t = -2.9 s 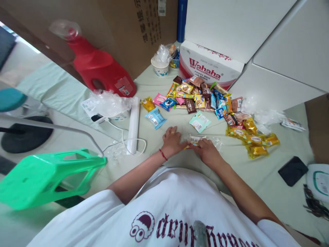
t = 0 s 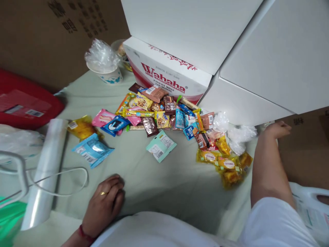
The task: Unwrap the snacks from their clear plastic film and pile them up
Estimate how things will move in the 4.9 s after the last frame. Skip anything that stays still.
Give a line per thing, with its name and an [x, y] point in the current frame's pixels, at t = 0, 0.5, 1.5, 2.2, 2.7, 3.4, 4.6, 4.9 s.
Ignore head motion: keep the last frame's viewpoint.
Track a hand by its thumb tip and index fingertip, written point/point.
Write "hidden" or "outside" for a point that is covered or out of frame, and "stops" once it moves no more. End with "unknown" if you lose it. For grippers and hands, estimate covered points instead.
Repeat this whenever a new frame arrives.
clear plastic film sheet: [237, 142] [239, 141] [158, 187] [154, 188] [153, 188] [179, 181] [155, 189] [164, 186]
left hand: [121, 190]/[124, 188] [117, 194]/[122, 195] [149, 193]/[151, 191] [144, 184]/[144, 189] [136, 185]/[138, 190] [114, 186]/[122, 186] [132, 193]/[134, 206] [164, 189]/[161, 190]
right hand: [287, 124]/[281, 120] [242, 153]/[240, 150] [166, 202]/[158, 198] [156, 195]/[162, 194] [154, 203]/[160, 187] [193, 176]/[195, 174] [177, 211]/[171, 209] [155, 232]/[151, 222]

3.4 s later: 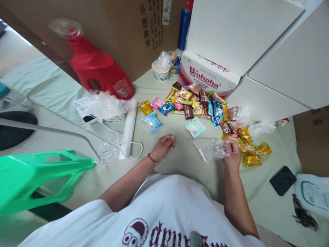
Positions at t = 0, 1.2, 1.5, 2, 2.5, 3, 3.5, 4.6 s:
clear plastic film sheet: [211, 149] [198, 147] [200, 151] [189, 149] [191, 143] [196, 155] [193, 154] [191, 156]
reddish-brown snack packet: [233, 113] [233, 113] [233, 113] [233, 113] [233, 113] [233, 113] [231, 112] [190, 148]
left hand: [176, 137]/[174, 144] [192, 139]/[189, 150] [199, 153]/[197, 154] [175, 141]/[174, 147] [180, 151]/[186, 151] [186, 146]/[187, 136] [186, 146]/[187, 137] [167, 173]/[178, 159]
right hand: [225, 141]/[224, 144] [213, 163]/[209, 161] [199, 172]/[194, 168] [206, 140]/[207, 145] [206, 145]/[207, 152] [230, 152]/[228, 155] [226, 117]/[233, 113] [204, 177]/[200, 167]

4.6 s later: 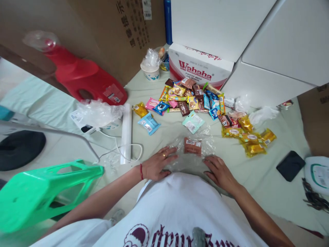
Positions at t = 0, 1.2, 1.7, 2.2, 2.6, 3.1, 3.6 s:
clear plastic film sheet: [191, 152] [184, 136] [178, 139] [175, 143] [176, 144] [194, 148] [194, 151]
reddish-brown snack packet: [193, 146] [193, 146] [182, 144] [183, 145] [183, 147] [193, 150] [193, 150]
left hand: [170, 172]/[179, 157] [167, 135]/[166, 136] [166, 136]/[167, 129] [161, 145]/[166, 141] [166, 143]/[164, 142] [194, 146]/[192, 147] [189, 150]/[184, 145]
right hand: [206, 172]/[202, 163] [194, 126]/[195, 127] [188, 155]/[179, 153] [191, 154]/[186, 158] [189, 158]/[184, 159] [194, 156]/[191, 159] [201, 153]/[204, 145]

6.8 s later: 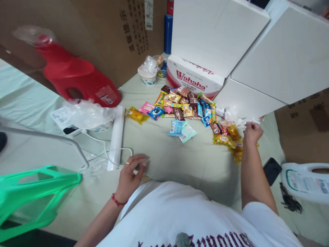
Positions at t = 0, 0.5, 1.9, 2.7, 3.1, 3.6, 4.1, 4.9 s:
clear plastic film sheet: [252, 124] [190, 151] [184, 145] [183, 152] [192, 152] [187, 152] [187, 154] [191, 155]
left hand: [145, 164]/[147, 161] [191, 146]/[187, 149] [174, 144]/[172, 149] [184, 150]/[180, 149] [182, 147]/[179, 150] [185, 151]/[184, 153] [165, 143]/[161, 145] [170, 140]/[166, 141]
right hand: [247, 120]/[246, 125] [194, 161]/[190, 158] [194, 150]/[195, 150] [191, 151]/[189, 150] [203, 154]/[204, 156] [190, 153]/[188, 149] [213, 155]/[213, 154] [188, 166]/[185, 167]

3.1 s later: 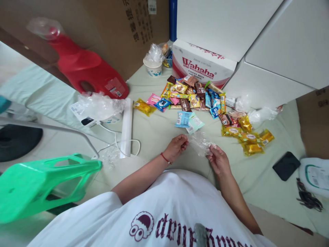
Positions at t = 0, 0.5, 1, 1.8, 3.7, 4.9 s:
clear plastic film sheet: [199, 143] [194, 143] [194, 145] [198, 146] [190, 154] [206, 155]
left hand: [189, 137]/[186, 141] [192, 142]/[191, 144] [172, 134]/[169, 136] [178, 131]/[174, 132] [177, 132]/[171, 139] [179, 153]/[187, 147]
right hand: [211, 146]/[212, 148] [197, 144]/[195, 140] [221, 147]/[222, 146] [195, 157]/[192, 158] [225, 150]/[228, 146] [235, 148]/[235, 150]

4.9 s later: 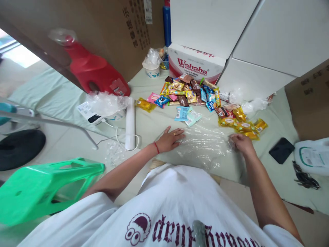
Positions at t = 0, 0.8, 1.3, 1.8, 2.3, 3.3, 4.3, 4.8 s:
clear plastic film sheet: [206, 144] [209, 142] [201, 142] [199, 143] [195, 139] [197, 136] [202, 140] [196, 136]
light blue snack packet: [182, 113] [182, 113] [182, 113] [182, 113] [182, 113] [195, 139] [193, 140] [193, 137]
left hand: [180, 144]/[187, 138] [192, 141]/[197, 135] [187, 129]/[193, 131] [188, 136]/[190, 129] [189, 137]/[188, 127] [182, 132]/[181, 122] [182, 137]/[184, 129] [180, 135]/[179, 126]
right hand: [231, 136]/[232, 138] [195, 160]/[192, 154] [175, 152]/[175, 145] [204, 142]/[204, 134] [211, 120]/[212, 120] [202, 149]/[207, 135] [196, 145]/[191, 134] [189, 132]/[189, 128]

